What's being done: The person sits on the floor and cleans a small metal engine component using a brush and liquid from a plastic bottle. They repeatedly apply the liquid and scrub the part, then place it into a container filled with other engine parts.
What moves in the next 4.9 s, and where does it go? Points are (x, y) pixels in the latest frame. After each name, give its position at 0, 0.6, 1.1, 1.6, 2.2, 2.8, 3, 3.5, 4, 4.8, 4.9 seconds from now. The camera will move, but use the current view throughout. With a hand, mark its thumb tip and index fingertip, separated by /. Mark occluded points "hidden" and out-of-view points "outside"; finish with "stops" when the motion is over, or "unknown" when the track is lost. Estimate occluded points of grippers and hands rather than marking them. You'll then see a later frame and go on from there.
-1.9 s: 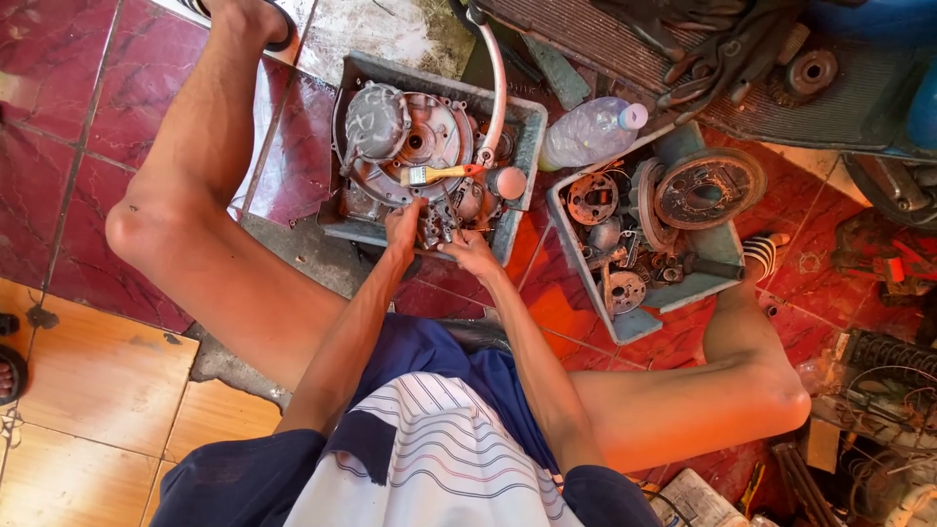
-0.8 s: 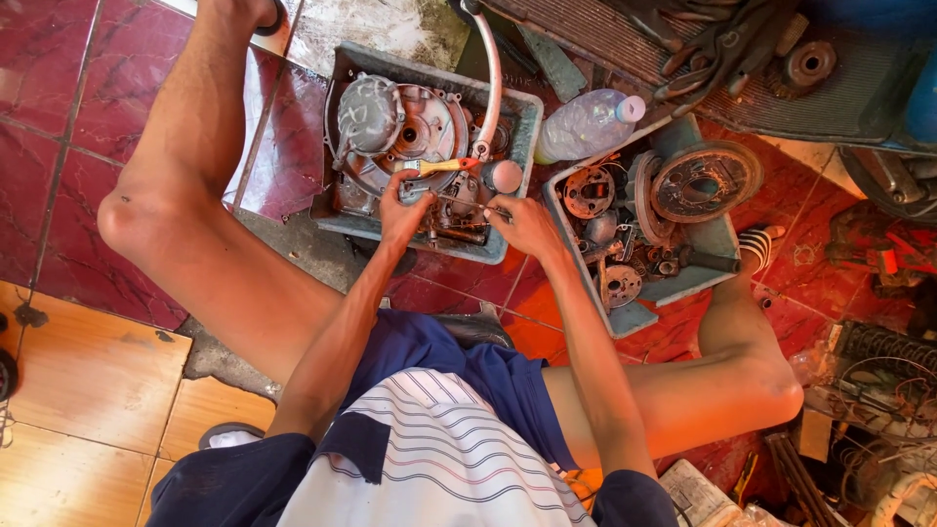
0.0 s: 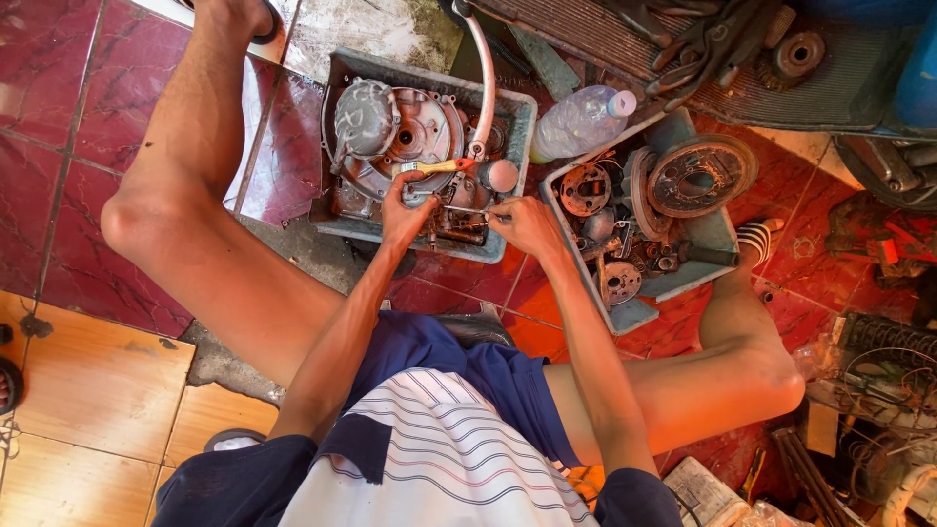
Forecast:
right hand: (489, 218)/(487, 212) (491, 220)/(489, 219) (498, 218)/(488, 214) (493, 219)/(484, 208) (486, 216)/(483, 213) (491, 223)/(488, 220) (489, 219)/(485, 216) (487, 224)/(492, 234) (485, 221)/(491, 233) (490, 216)/(491, 224) (489, 217)/(486, 220)

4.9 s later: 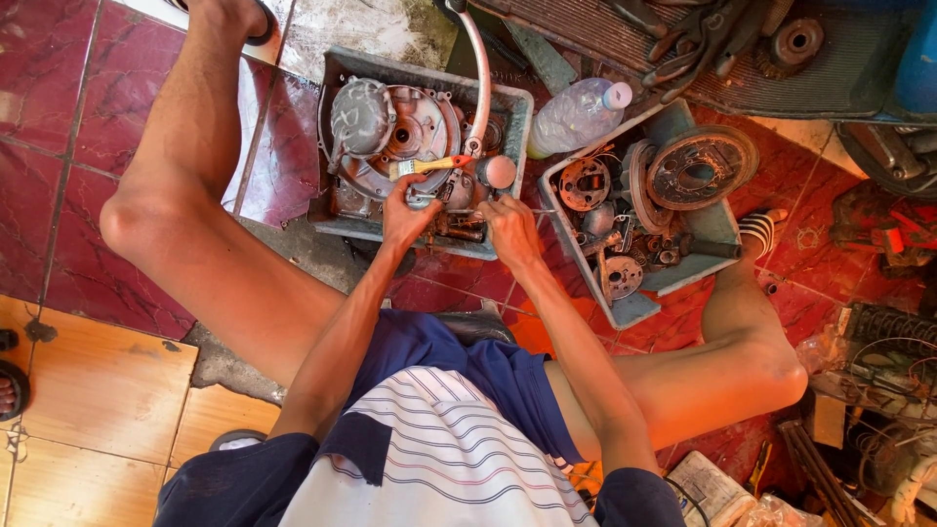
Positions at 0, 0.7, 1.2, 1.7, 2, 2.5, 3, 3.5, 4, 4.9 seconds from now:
small metal carburetor: (425, 203) (424, 202) (424, 202) (424, 201) (422, 200) (453, 202) (461, 199) (444, 206) (442, 214) (448, 222)
thin metal screwdriver: (496, 212) (497, 216) (498, 215) (496, 215) (484, 205) (497, 176) (505, 174) (484, 165) (491, 187) (511, 181)
left hand: (438, 203)/(425, 179) (438, 202)/(425, 179) (439, 203)/(427, 179) (441, 203)/(429, 179) (436, 195)/(423, 173) (428, 183)/(429, 180) (444, 178)/(453, 179) (429, 175)/(445, 166) (430, 183)/(469, 177) (453, 183)/(474, 190)
right hand: (489, 214)/(485, 217) (481, 219)/(485, 228) (481, 215)/(481, 215) (481, 213)/(482, 216) (481, 212)/(479, 204) (476, 197)/(488, 190) (475, 190)/(493, 195) (488, 182)/(481, 203) (496, 189)/(486, 191) (516, 184)/(511, 180)

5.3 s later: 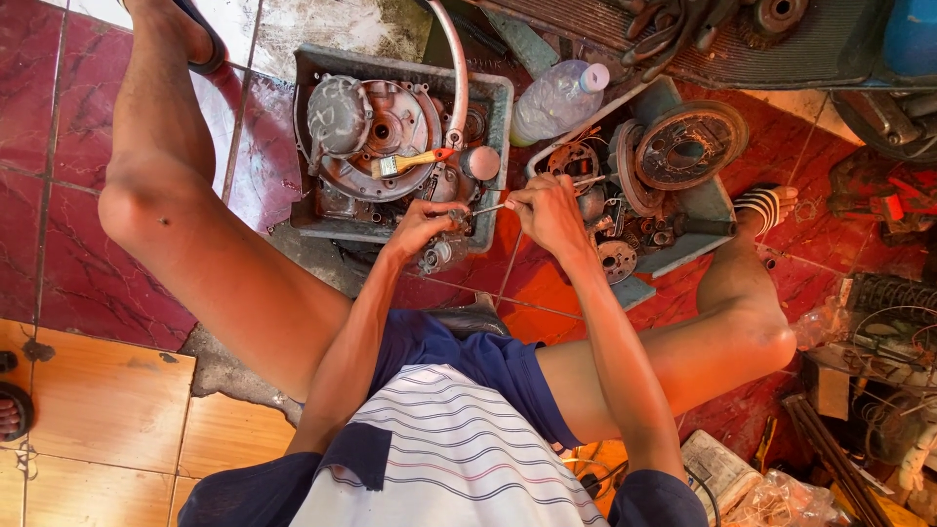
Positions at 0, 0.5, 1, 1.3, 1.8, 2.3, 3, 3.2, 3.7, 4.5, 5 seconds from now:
small metal carburetor: (439, 243) (440, 246) (441, 248) (441, 248) (445, 230) (447, 241) (396, 227) (379, 226) (367, 228) (408, 218) (405, 220)
thin metal screwdriver: (527, 199) (528, 198) (528, 203) (527, 199) (506, 185) (474, 185) (445, 177) (444, 179) (442, 185) (438, 197) (432, 210)
left hand: (452, 227)/(464, 209) (455, 234)/(467, 214) (463, 238)/(475, 216) (459, 240)/(470, 219) (454, 203)/(455, 198) (460, 212)/(454, 221) (388, 201)/(386, 214) (356, 199)/(356, 211) (342, 203)/(344, 214) (398, 191)/(395, 202) (397, 190)/(371, 198)
right hand: (512, 206)/(509, 201) (509, 206)/(505, 205) (508, 210)/(515, 218) (507, 204)/(507, 212) (489, 199)/(495, 193) (452, 200)/(458, 200) (407, 204)/(412, 196) (386, 203)/(389, 197) (369, 197)/(375, 186) (417, 193)/(418, 187) (412, 213)/(408, 205)

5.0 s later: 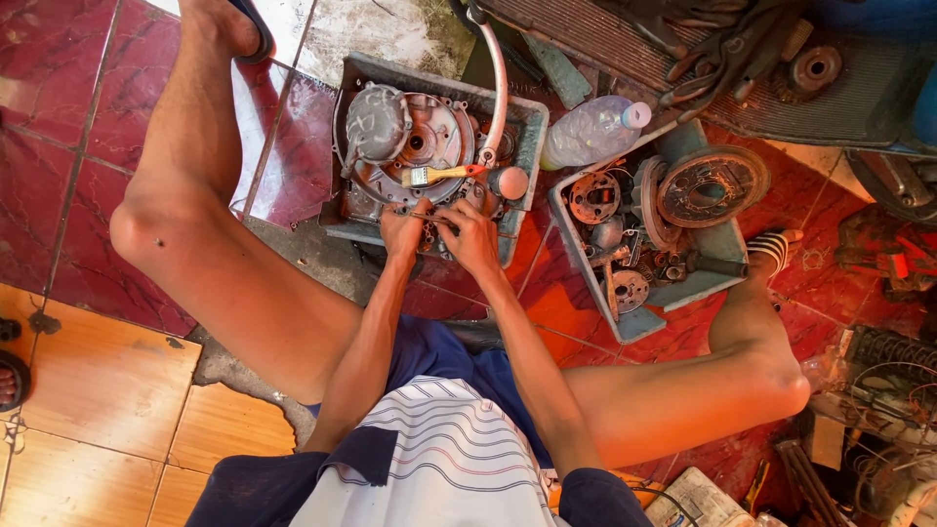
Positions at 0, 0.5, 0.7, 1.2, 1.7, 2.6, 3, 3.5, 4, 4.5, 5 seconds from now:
small metal carburetor: (430, 230) (430, 230) (432, 228) (431, 227) (429, 222) (430, 219) (431, 217) (431, 216) (434, 220) (436, 221) (403, 222)
thin metal screwdriver: (460, 222) (461, 220) (494, 218) (499, 208) (501, 211) (501, 224) (501, 219) (501, 217) (480, 219) (472, 225) hidden
left hand: (426, 199)/(398, 204) (425, 198)/(392, 203) (426, 199)/(389, 203) (427, 199)/(399, 199) (428, 197)/(399, 194) (434, 204)/(401, 196) (435, 202)/(405, 197) (434, 202)/(402, 197) (434, 199)/(408, 198) (441, 201)/(407, 199) (395, 198)/(363, 208)
right hand: (439, 223)/(437, 215) (441, 219)/(441, 208) (468, 209)/(461, 205) (470, 217)/(467, 211) (466, 217)/(465, 215) (478, 228)/(476, 222) (480, 223)/(474, 217) (479, 220)/(479, 222) (456, 228)/(455, 215) (451, 228)/(450, 219) (436, 208)/(435, 205)

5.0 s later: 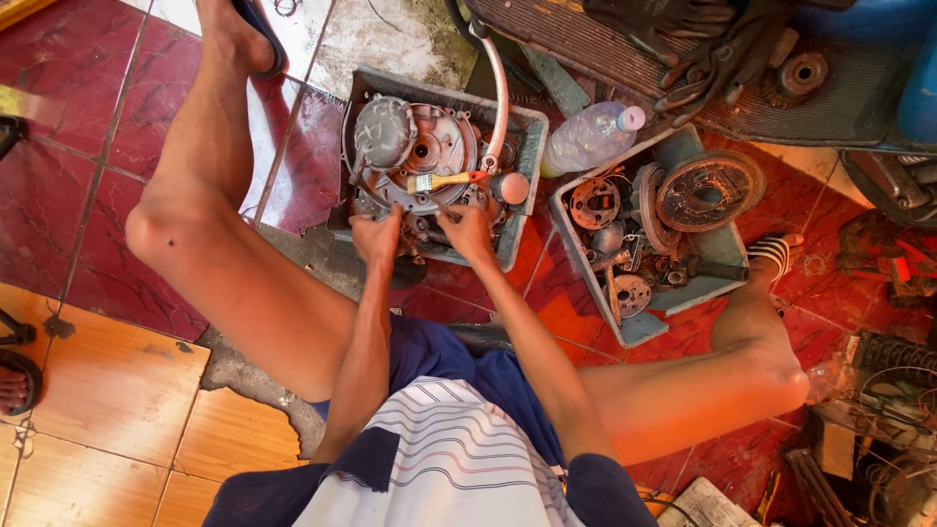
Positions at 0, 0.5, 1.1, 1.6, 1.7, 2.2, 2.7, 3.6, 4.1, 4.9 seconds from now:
small metal carburetor: (408, 231) (401, 229) (416, 215) (432, 215) (434, 217) (434, 215) (438, 219) (545, 200) (481, 201) (455, 214)
clear plastic bottle: (590, 138) (590, 138) (590, 138) (590, 138) (590, 138) (590, 138) (590, 138) (568, 154) (557, 141) (559, 151)
left hand: (401, 207)/(369, 218) (383, 207)/(358, 224) (391, 190)/(391, 207) (404, 200)/(399, 218) (402, 202)/(405, 215) (412, 194)/(394, 210) (425, 189)/(401, 209) (556, 166)/(553, 140) (471, 171)/(463, 184) (453, 183)/(429, 202)
right hand: (441, 217)/(439, 215) (396, 191)/(402, 188) (450, 239)/(442, 224) (463, 218)/(455, 201) (471, 211)/(455, 201) (435, 210)/(447, 198) (477, 190)/(459, 204) (568, 151)/(547, 152) (554, 142)/(551, 142) (533, 162)/(562, 147)

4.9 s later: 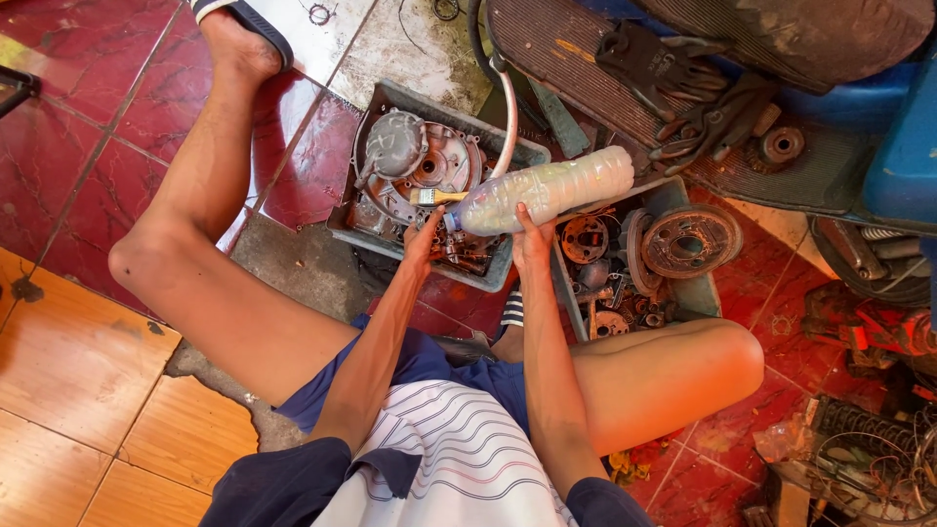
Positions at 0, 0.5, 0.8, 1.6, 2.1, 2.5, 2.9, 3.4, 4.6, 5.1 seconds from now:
small metal carburetor: (438, 239) (438, 239) (438, 242) (441, 229) (439, 230) (430, 232) (421, 233) (427, 225) (444, 222) (430, 219)
clear plastic bottle: (542, 192) (542, 185) (538, 185) (544, 197) (564, 183) (580, 182) stops
yellow paintbrush with red tip: (447, 196) (447, 196) (447, 196) (447, 196) (447, 196) (447, 196) (447, 196) (471, 163) (497, 199) (491, 195)
left hand: (439, 209)/(414, 224) (440, 208)/(415, 224) (441, 207)/(415, 225) (427, 199)/(429, 199) (426, 204)/(425, 202) (420, 204)/(418, 207) (405, 203)/(405, 217) (416, 187)/(413, 206) (425, 167)/(420, 183) (420, 178)/(438, 195)
right hand: (518, 200)/(546, 190) (515, 200)/(549, 186) (510, 201)/(547, 184) (535, 198)/(544, 197) (575, 189)/(559, 180) (572, 214)/(542, 215) (453, 202)/(450, 178) (467, 173)/(466, 151) (487, 192)/(470, 184) (472, 193)/(454, 187)

